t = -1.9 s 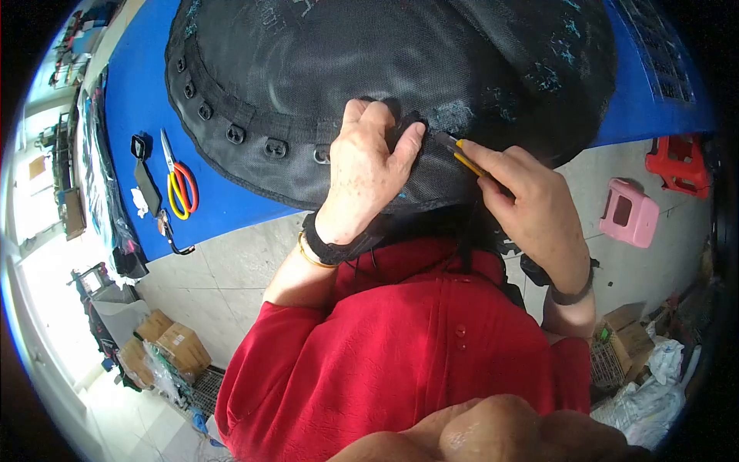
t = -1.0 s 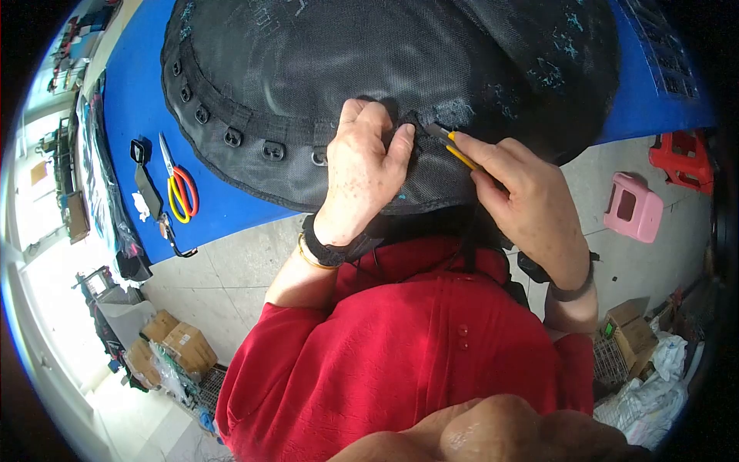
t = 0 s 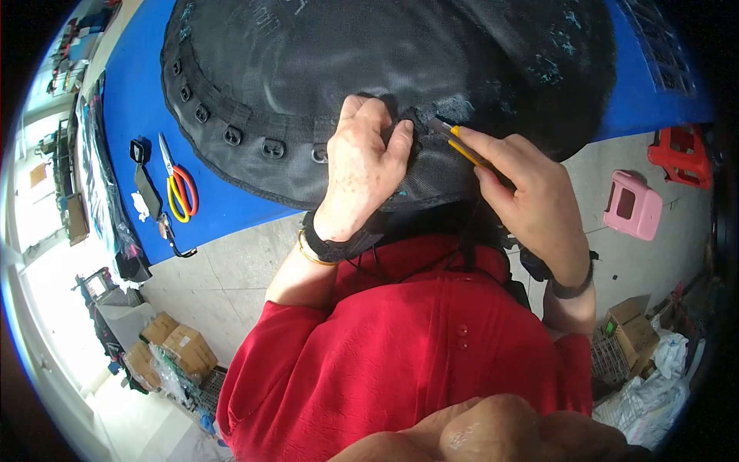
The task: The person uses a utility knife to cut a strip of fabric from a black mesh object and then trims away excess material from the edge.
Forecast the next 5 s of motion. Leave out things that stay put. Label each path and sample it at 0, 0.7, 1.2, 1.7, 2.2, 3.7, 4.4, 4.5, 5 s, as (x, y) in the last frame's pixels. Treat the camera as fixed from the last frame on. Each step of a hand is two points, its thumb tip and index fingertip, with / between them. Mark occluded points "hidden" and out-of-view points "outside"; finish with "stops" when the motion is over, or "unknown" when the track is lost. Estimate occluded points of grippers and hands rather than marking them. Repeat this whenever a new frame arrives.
yellow utility knife: (469, 151) (467, 154) (473, 169) (465, 152) (466, 153) (509, 147) (515, 129) (517, 133) (501, 117)
right hand: (483, 167)/(467, 134) (482, 173)/(465, 142) (487, 187)/(471, 155) (479, 170)/(461, 140) (480, 172)/(464, 143) (510, 154)/(531, 103) (486, 122)/(486, 99) (473, 120)/(475, 102) (450, 126)/(441, 104)

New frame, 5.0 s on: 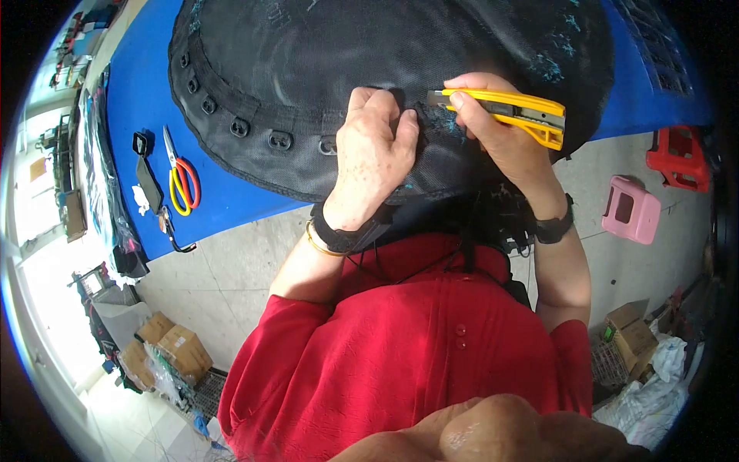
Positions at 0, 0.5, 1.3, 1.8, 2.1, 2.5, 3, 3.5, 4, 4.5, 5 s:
yellow utility knife: (506, 110) (499, 107) (514, 119) (513, 117) (505, 116) (506, 122) (510, 126) (512, 126) (498, 107) (499, 114) (513, 130)
right hand: (457, 119)/(449, 96) (449, 120)/(442, 96) (466, 126)/(464, 116) (466, 131)/(462, 112) (458, 129)/(454, 108) (461, 128)/(460, 115) (467, 124)/(468, 117) (468, 127)/(465, 120) (452, 119)/(443, 94) (453, 115)/(451, 103) (470, 126)/(471, 119)

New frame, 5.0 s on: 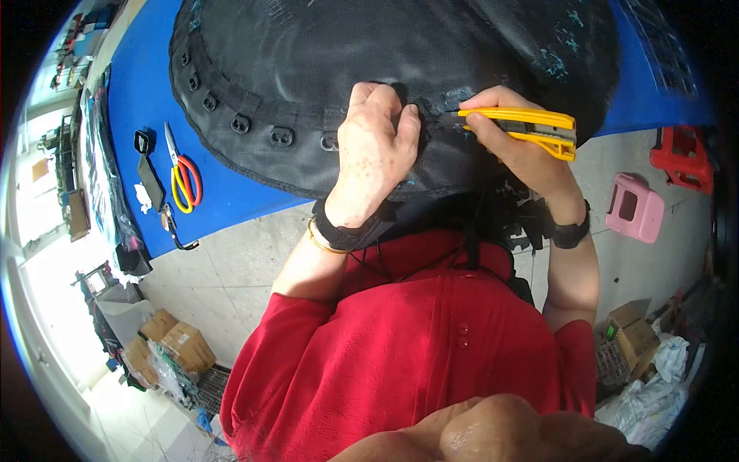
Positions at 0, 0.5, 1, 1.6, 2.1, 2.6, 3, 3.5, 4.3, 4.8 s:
yellow utility knife: (517, 126) (520, 115) (500, 103) (504, 110) (522, 133) (519, 127) (510, 126) (516, 135) (522, 131) (505, 111)
right hand: (474, 122)/(475, 115) (478, 106)/(470, 102) (452, 97)/(449, 86) (458, 117)/(455, 105) (480, 130)/(479, 119) (475, 120)/(472, 111) (464, 121)/(461, 109) (474, 131)/(474, 123) (477, 126)/(473, 121) (458, 100)/(453, 91)

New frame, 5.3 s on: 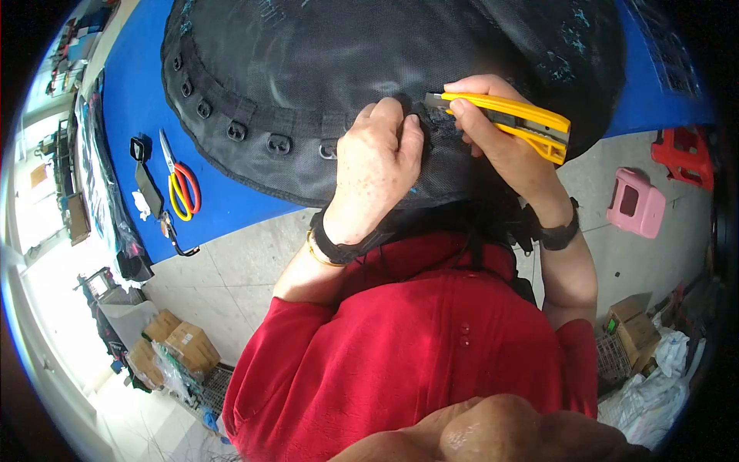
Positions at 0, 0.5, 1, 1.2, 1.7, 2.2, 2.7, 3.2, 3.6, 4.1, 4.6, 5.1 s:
yellow utility knife: (507, 118) (510, 125) (519, 147) (519, 144) (504, 116) (502, 122) (523, 148) (521, 145) (512, 145) (516, 153) (518, 149) (502, 122)
right hand: (458, 109)/(454, 95) (461, 120)/(459, 112) (475, 138)/(473, 125) (473, 136)/(472, 123) (452, 109)/(448, 95) (455, 114)/(453, 101) (478, 139)/(476, 123) (474, 137)/(473, 121) (464, 135)/(464, 121) (471, 142)/(470, 126) (472, 141)/(469, 127) (451, 114)/(448, 97)

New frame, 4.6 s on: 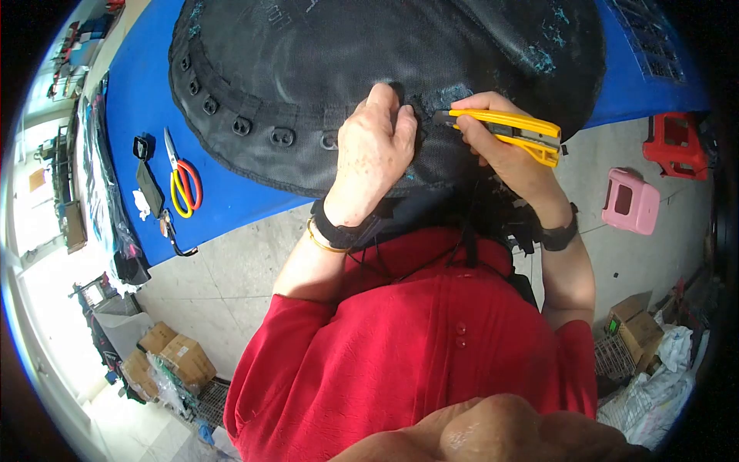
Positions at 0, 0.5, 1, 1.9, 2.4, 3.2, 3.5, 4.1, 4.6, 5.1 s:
yellow utility knife: (506, 129) (488, 104) (491, 110) (532, 125) (528, 92) (515, 88) (516, 88) (520, 88) (523, 88) (528, 92)
round black mesh mat with strap and hooks: (386, 64) (382, 65) (383, 65) (392, 63) (373, 59) (335, 67) (331, 69) (336, 71) (366, 62) (392, 57)
left hand: (407, 108)/(393, 109) (405, 109)/(390, 114) (406, 108)/(391, 113) (383, 127)/(361, 126) (337, 126)/(329, 131) (346, 130)/(337, 117) (337, 132)/(338, 114) (333, 138)/(340, 111) (357, 131)/(359, 108) (419, 142)/(400, 105)
right hand: (462, 123)/(460, 113) (442, 99)/(439, 86) (449, 107)/(447, 97) (491, 111)/(484, 103) (488, 72)/(481, 62) (488, 75)/(481, 64) (492, 74)/(485, 62) (493, 71)/(485, 63) (490, 71)/(482, 60) (495, 76)/(483, 65)

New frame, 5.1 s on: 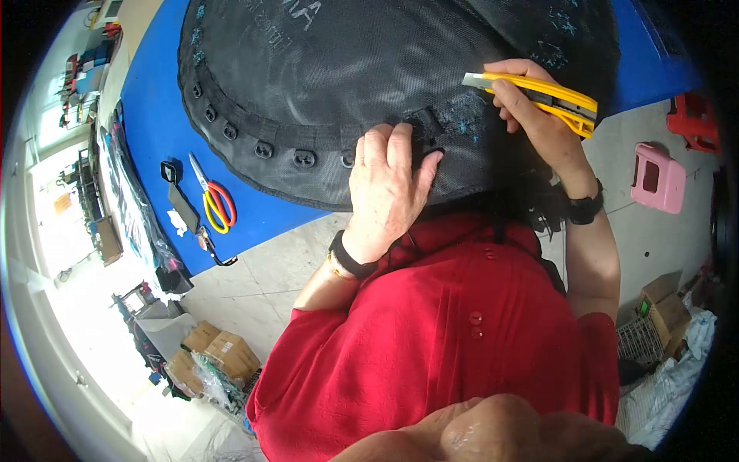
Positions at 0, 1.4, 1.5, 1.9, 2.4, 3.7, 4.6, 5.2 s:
round black mesh mat with strap and hooks: (395, 74) (389, 77) (390, 77) (390, 76) (389, 77) (397, 81) (393, 93) (401, 96)
left hand: (433, 156)/(409, 124) (388, 133)/(381, 133) (383, 131)/(376, 132) (369, 130)/(370, 134) (356, 127)/(363, 131) (420, 155)/(424, 145) (400, 154)/(379, 125) (398, 157)/(380, 144)
right hand: (501, 85)/(489, 71) (498, 85)/(487, 68) (498, 85)/(487, 68) (498, 85)/(488, 69) (497, 85)/(489, 69) (515, 76)/(496, 66) (515, 76)/(499, 67) (521, 83)/(501, 73)

